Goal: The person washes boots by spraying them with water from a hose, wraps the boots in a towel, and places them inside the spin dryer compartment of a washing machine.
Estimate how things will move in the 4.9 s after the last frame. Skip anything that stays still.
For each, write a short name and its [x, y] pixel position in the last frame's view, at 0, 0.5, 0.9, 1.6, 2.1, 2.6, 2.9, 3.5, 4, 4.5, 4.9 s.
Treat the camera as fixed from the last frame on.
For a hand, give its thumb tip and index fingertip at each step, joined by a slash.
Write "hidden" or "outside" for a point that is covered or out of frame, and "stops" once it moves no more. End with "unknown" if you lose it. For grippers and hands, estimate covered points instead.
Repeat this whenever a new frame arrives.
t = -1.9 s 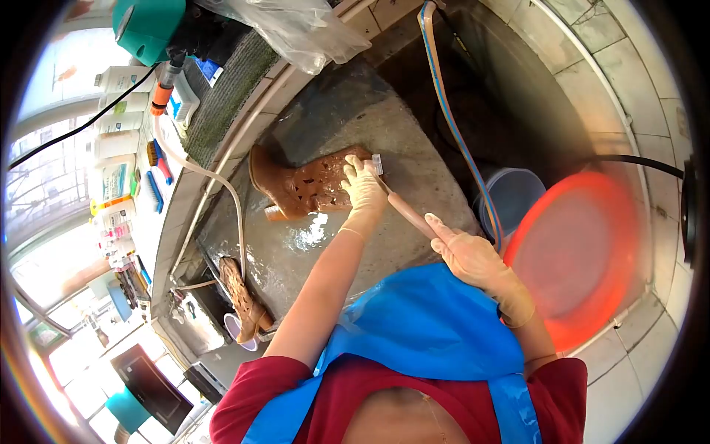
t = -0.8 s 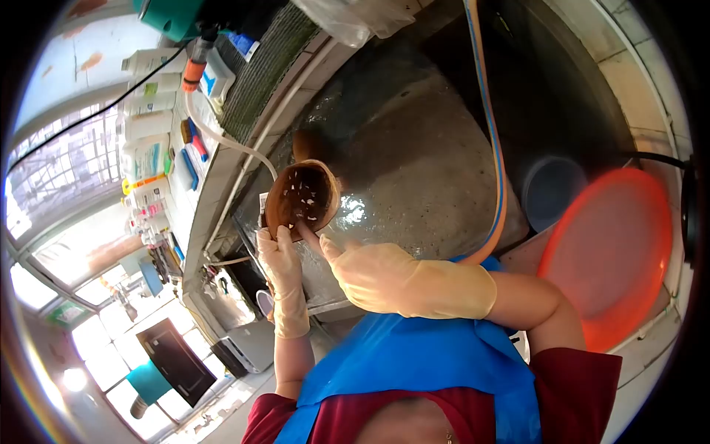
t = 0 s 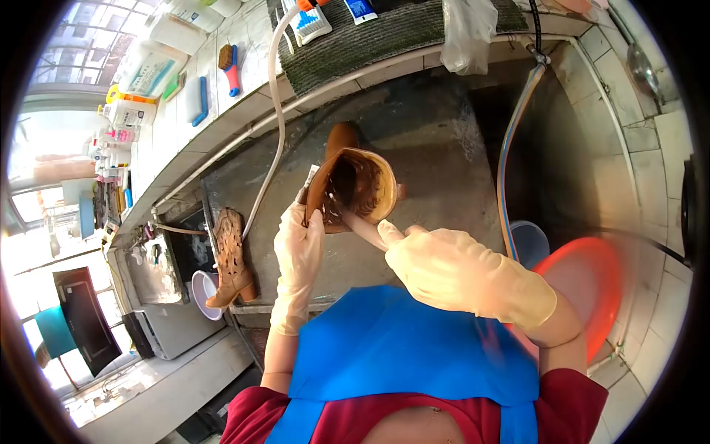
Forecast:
brown cut-out leather boot: [349, 183] [352, 183] [346, 182] [353, 183] [376, 186] [408, 193] [425, 197] [425, 199] [410, 198] [418, 200] [422, 199]
orange and blue water hose: [365, 230] [360, 226] [361, 217] [382, 207] [395, 240] [433, 249] [452, 248] [446, 238] [435, 222] [426, 218] [436, 225]
left hand: [314, 213]/[306, 202] [318, 215]/[311, 215] [311, 212]/[305, 202] [316, 210]/[310, 200] [339, 213]/[333, 205] [377, 219]/[368, 218] [396, 223]/[385, 227] [396, 229]/[387, 236] [376, 228]/[371, 234] [389, 230]/[381, 234] [393, 233]/[388, 236]
right hand: [409, 264]/[402, 239] [410, 259]/[394, 219] [408, 258]/[387, 211] [428, 255]/[413, 204] [442, 277]/[420, 232] [461, 288]/[454, 254] [475, 281]/[468, 252] [465, 271]/[455, 246] [450, 259]/[441, 226] [438, 242]/[436, 233] [445, 247]/[445, 237]

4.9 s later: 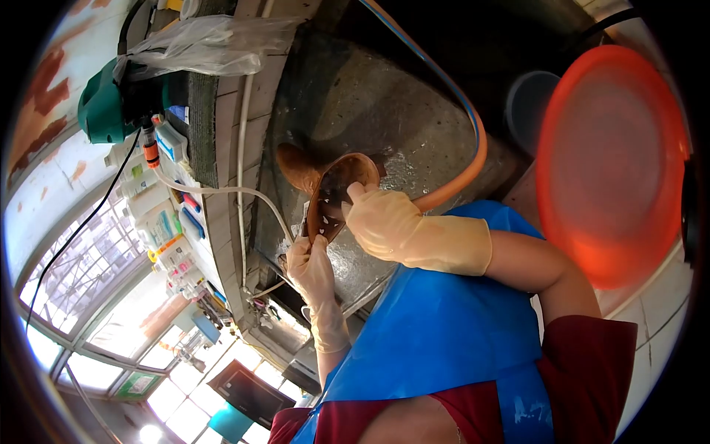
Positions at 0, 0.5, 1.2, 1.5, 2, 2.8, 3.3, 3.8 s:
brown cut-out leather boot: [326, 189] [314, 189] [313, 189] [312, 191] [323, 184] [364, 156] [306, 170] [302, 164]
orange and blue water hose: [337, 211] [405, 196] [398, 188] [396, 186] [430, 175] [433, 133] [425, 124] [432, 116]
left hand: [316, 238]/[315, 243] [312, 248]/[311, 250] [318, 247]/[315, 248] [322, 245]/[319, 244] [336, 233]/[332, 226] [340, 177]/[329, 181] [292, 203]/[271, 218] [286, 198]/[258, 215]
right hand: [362, 222]/[361, 210] [321, 224]/[325, 218] [326, 223]/[323, 215] [340, 221]/[339, 216] [360, 205]/[364, 201] [441, 138]/[424, 125] [432, 130]/[409, 126] [441, 119]/[418, 116]

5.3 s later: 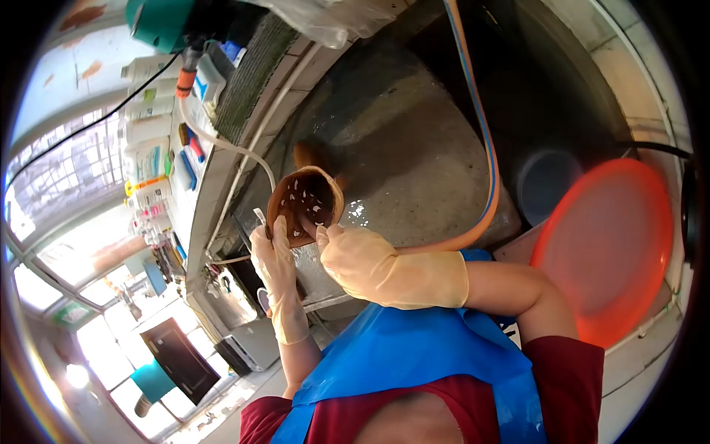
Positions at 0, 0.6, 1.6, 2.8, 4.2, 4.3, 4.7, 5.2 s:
brown cut-out leather boot: [306, 200] [288, 208] [285, 206] [271, 221] [265, 226] [267, 223] [264, 225] [301, 211]
orange and blue water hose: [312, 228] [307, 242] [311, 248] [289, 217] [276, 272] [257, 278] [274, 268] [255, 221]
left hand: [278, 221]/[278, 228] [270, 226]/[267, 234] [253, 218]/[258, 226] [259, 245]/[242, 233] [249, 249]/[245, 238] [250, 248]/[247, 237] [256, 247]/[247, 231] [344, 224]/[330, 202]
right hand: [344, 261]/[328, 229] [349, 264]/[327, 238] [368, 278]/[341, 244] [318, 232]/[303, 211] [318, 292]/[293, 268] [305, 297]/[276, 273] [313, 291]/[292, 264] [256, 228]/[274, 207]

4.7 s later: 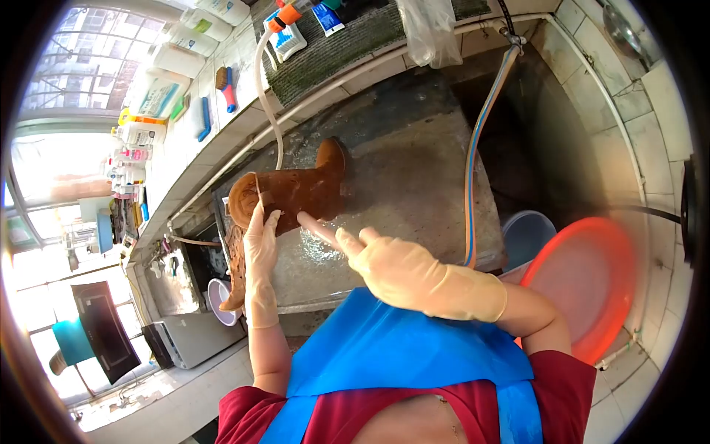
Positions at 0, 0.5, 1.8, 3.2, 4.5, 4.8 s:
brown cut-out leather boot: [293, 193] [335, 192] [363, 199] [356, 199] [294, 186] [287, 189]
orange and blue water hose: [321, 230] [353, 161] [327, 191] [316, 183] [357, 162] [305, 193]
left hand: [275, 213]/[269, 193] [381, 214]/[374, 189] [415, 238]/[414, 232] [405, 236]/[404, 222] [236, 188]/[243, 186] [235, 185]/[241, 185]
right hand: [360, 263]/[343, 230] [391, 155]/[387, 152] [352, 205]/[353, 182] [338, 190]/[343, 177] [380, 169]/[382, 177] [339, 200]/[337, 206]

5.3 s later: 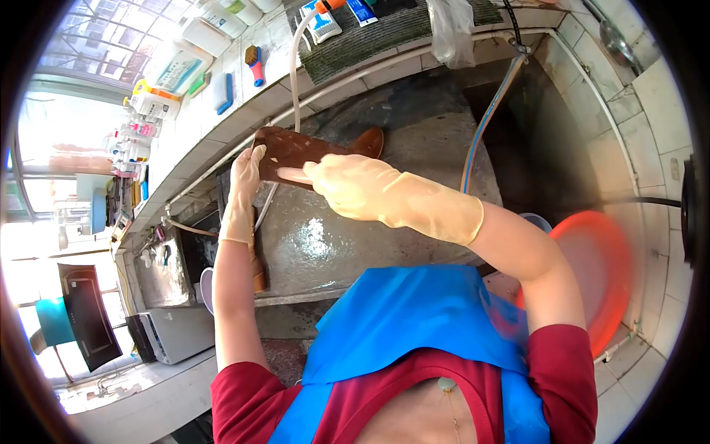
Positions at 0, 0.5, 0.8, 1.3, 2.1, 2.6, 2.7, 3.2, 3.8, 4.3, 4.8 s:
brown cut-out leather boot: [305, 154] [312, 155] [316, 158] [328, 156] [296, 170] [299, 169] [299, 169] [312, 181] [290, 150] [299, 152] [299, 149]
orange and blue water hose: [294, 174] [339, 189] [369, 179] [375, 167] [308, 162] [311, 178] [315, 172] [318, 173] [345, 147] [315, 149] [305, 138]
left hand: [262, 146]/[269, 145] [263, 143]/[268, 139] [264, 150]/[271, 143] [322, 173]/[310, 168] [307, 202]/[323, 188] [301, 204]/[325, 179] [301, 205]/[324, 181] [314, 220]/[328, 193] [245, 156]/[246, 143] [285, 167]/[274, 185] [308, 153]/[312, 158]
right hand: [328, 194]/[302, 175] [369, 218]/[349, 180] [396, 204]/[379, 170] [410, 187]/[394, 171] [350, 181]/[338, 173] [352, 193]/[326, 181] [359, 194]/[347, 187] [359, 187]/[348, 159] [376, 159]/[376, 144] [334, 166]/[334, 148] [320, 149]/[324, 135]

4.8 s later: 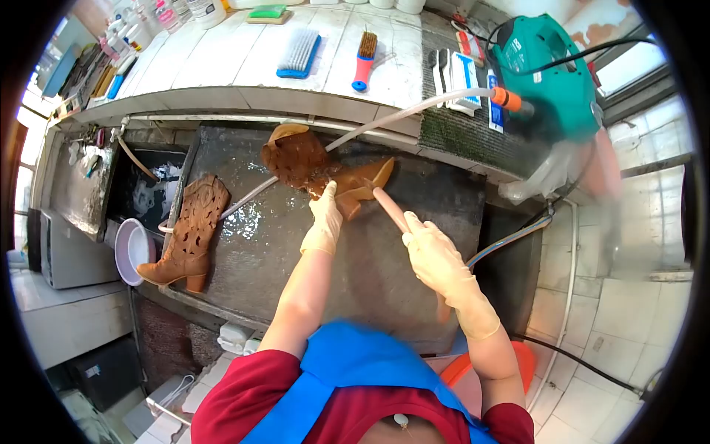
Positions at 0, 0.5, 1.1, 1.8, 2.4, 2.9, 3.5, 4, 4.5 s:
brown cut-out leather boot: [322, 169] [364, 203] [365, 214] [285, 217] [268, 206] [289, 215] [289, 205] [282, 211] [285, 215]
orange and blue water hose: [392, 209] [432, 264] [408, 316] [333, 305] [315, 303] [343, 293] [364, 281] [364, 279] [325, 271]
left hand: [332, 182]/[328, 185] [379, 216]/[395, 210] [356, 230]/[388, 220] [274, 228]/[332, 247] [246, 230]/[286, 235] [252, 227]/[290, 235] [246, 226]/[282, 240] [283, 183]/[291, 169] [283, 208]/[296, 176]
right hand: [410, 239]/[410, 218] [458, 302]/[465, 270] [433, 369]/[447, 328] [365, 340]/[362, 306] [337, 341]/[336, 316] [356, 338]/[359, 310] [377, 330]/[381, 298] [390, 319]/[378, 297] [340, 324]/[340, 280]

